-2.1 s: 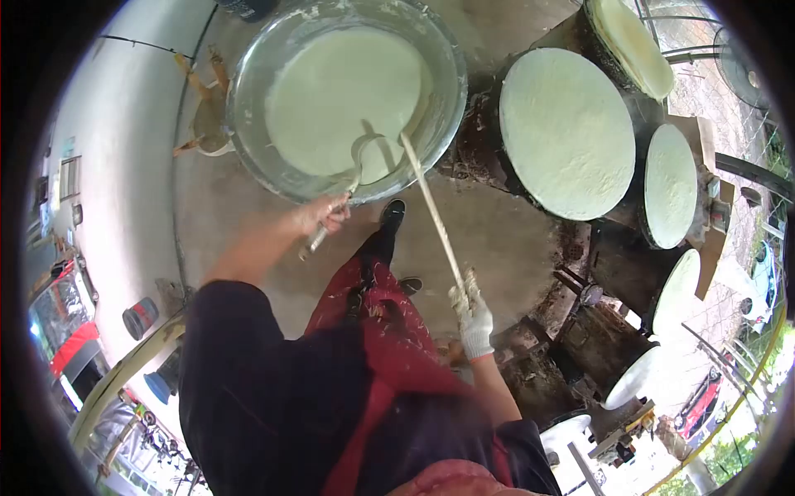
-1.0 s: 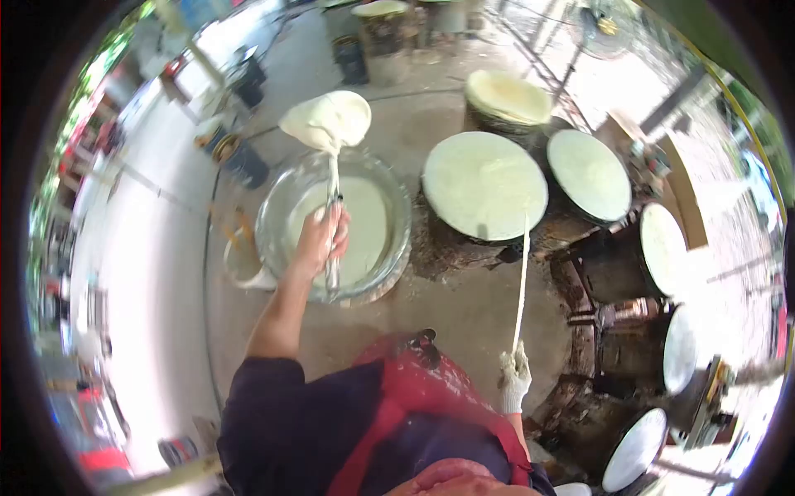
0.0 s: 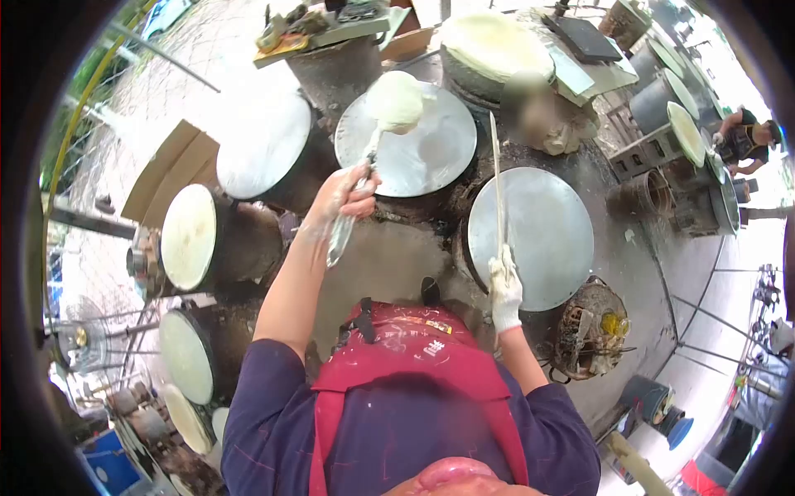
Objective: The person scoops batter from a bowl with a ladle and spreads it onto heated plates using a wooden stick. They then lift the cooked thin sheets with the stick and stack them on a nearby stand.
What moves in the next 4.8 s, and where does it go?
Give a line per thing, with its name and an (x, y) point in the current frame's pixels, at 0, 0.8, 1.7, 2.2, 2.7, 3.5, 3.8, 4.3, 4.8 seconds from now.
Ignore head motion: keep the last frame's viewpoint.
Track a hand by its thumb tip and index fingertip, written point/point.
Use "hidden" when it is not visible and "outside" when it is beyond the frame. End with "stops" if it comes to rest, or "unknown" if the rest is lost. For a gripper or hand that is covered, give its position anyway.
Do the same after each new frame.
metal ladle: (375, 140) (342, 67) (303, 120) (298, 139) (292, 153) (327, 155) (317, 156) (245, 150) (277, 150)
long flat wooden stick: (499, 198) (435, 141) (426, 119) (411, 130) (419, 122) (402, 151) (379, 162) (364, 187) (386, 189)
left hand: (363, 163)/(376, 183) (334, 100)/(334, 93) (300, 147)/(298, 154) (299, 164)/(299, 169) (293, 175)/(293, 180) (304, 186)/(299, 184) (294, 180)/(295, 178) (239, 180)/(241, 182) (273, 184)/(272, 189)
right hand: (497, 266)/(506, 249) (428, 175)/(434, 176) (436, 157)/(438, 152) (435, 150)/(431, 143) (451, 139)/(449, 134) (443, 168)/(437, 162) (368, 180)/(365, 183) (354, 188)/(350, 194) (385, 207)/(390, 216)

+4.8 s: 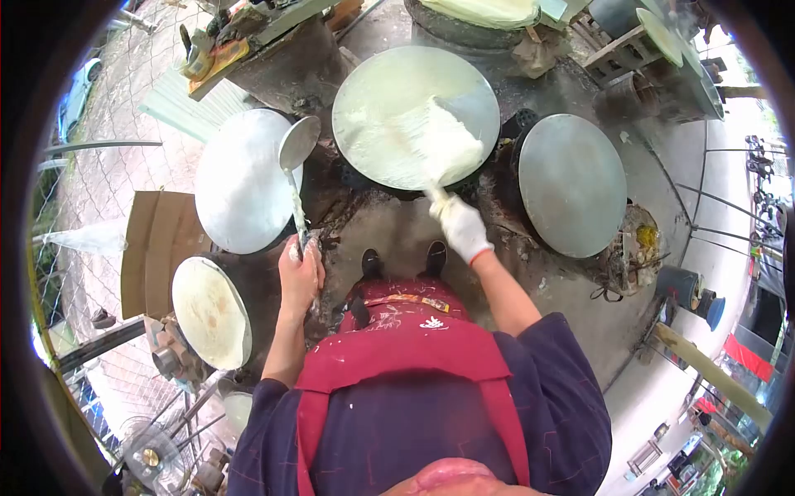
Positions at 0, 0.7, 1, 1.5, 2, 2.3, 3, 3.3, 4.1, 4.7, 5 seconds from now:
metal ladle: (296, 196) (341, 181) (341, 186) (413, 76) (393, 118) (396, 117) (623, 176) (612, 124) (527, 151) (533, 198) (521, 215)
long flat wooden stick: (431, 186) (469, 102) (432, 68) (501, 137) (462, 171) (440, 156) (629, 212) (616, 227) (593, 189) (625, 173) (595, 193)
left hand: (313, 240)/(315, 247) (360, 234)/(363, 238) (361, 237)/(362, 242) (414, 97)/(413, 106) (399, 137)/(398, 143) (381, 117)/(380, 121) (615, 192)/(609, 200) (605, 166)/(599, 161) (522, 195)/(520, 200) (540, 240)/(540, 245) (530, 253)/(532, 260)
right hand: (441, 207)/(446, 213) (496, 138)/(504, 136) (469, 118)/(474, 97) (512, 167)/(504, 172) (462, 205)/(461, 197) (446, 200)/(440, 194) (609, 258)/(615, 250) (607, 249)/(599, 247) (595, 231)/(594, 223) (634, 213)/(631, 203) (626, 220)/(618, 211)

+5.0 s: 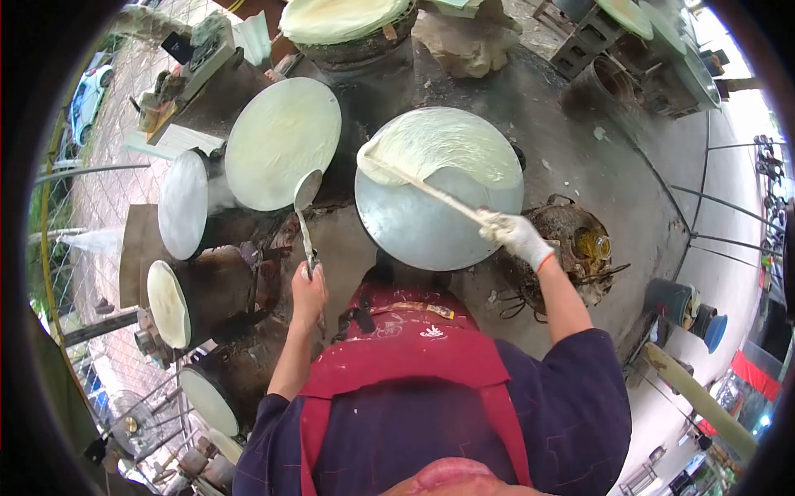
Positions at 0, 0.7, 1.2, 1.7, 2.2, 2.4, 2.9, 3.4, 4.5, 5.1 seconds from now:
metal ladle: (304, 229) (347, 221) (337, 269) (255, 296) (294, 315) (309, 319) (318, 320) (343, 300) (389, 252) (379, 276)
long flat wooden stick: (437, 193) (444, 201) (413, 264) (421, 282) (430, 270) (498, 228) (490, 167) (488, 251) (450, 255) (429, 272)
left hand: (320, 265)/(321, 272) (343, 260)/(335, 257) (331, 311)/(332, 303) (272, 330)/(273, 332) (316, 343)/(321, 346) (333, 349)/(337, 352) (343, 352)/(347, 354) (364, 333)/(368, 338) (400, 263)/(398, 268) (382, 277)/(381, 285)
right hand: (491, 222)/(482, 212) (486, 225)/(481, 220) (403, 293)/(402, 290) (415, 289)/(409, 293) (453, 304)/(459, 306) (500, 273)/(502, 280) (523, 201)/(531, 186) (493, 300)/(490, 288) (459, 290)/(457, 281) (452, 313)/(443, 309)

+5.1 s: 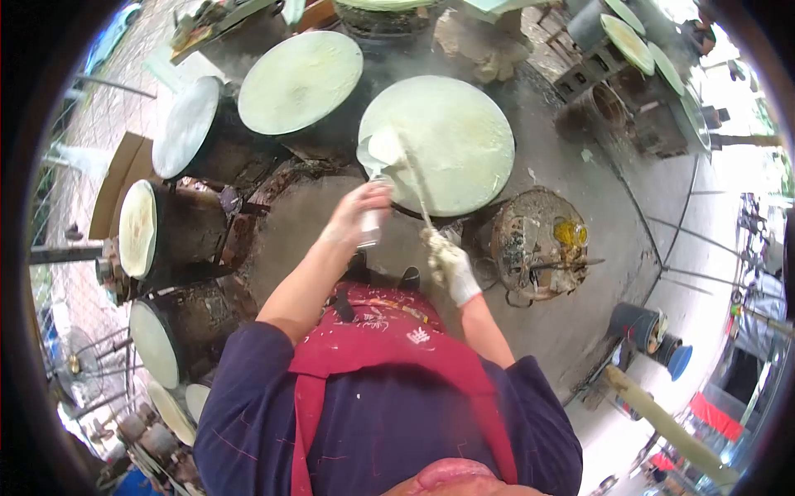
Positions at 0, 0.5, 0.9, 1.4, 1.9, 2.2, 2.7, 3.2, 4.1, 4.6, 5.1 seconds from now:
metal ladle: (376, 180) (184, 222) (126, 345) (161, 410) (202, 459) outside outside outside outside outside outside
long flat wooden stick: (420, 198) (359, 212) (152, 261) (128, 289) (87, 313) (148, 424) (261, 473) (260, 482) (169, 460) (128, 442) (153, 389)
thin round sheet with browned spots: (138, 228) (138, 228) (138, 228) (132, 234) (98, 254) (141, 372) (217, 421) (217, 422) (168, 415) (162, 440) (175, 402)
thin round pale sheet: (197, 402) (197, 402) (197, 402) (197, 402) (197, 402) (197, 402) hidden hidden (170, 423) (165, 442) (176, 402)
left hand: (378, 182)/(375, 189) (189, 248)/(197, 252) (134, 355)/(139, 352) (171, 418)/(163, 408) (209, 461)/(202, 452) outside/(257, 490) outside outside outside outside outside
right hand: (437, 242)/(427, 241) (385, 257)/(389, 238) (170, 254)/(166, 246) (130, 255)/(126, 252) (79, 286)/(78, 292) (132, 403)/(131, 405) (245, 454)/(242, 452) (254, 463)/(238, 463) (163, 466)/(162, 466) (134, 453)/(132, 450) (163, 398)/(161, 396)

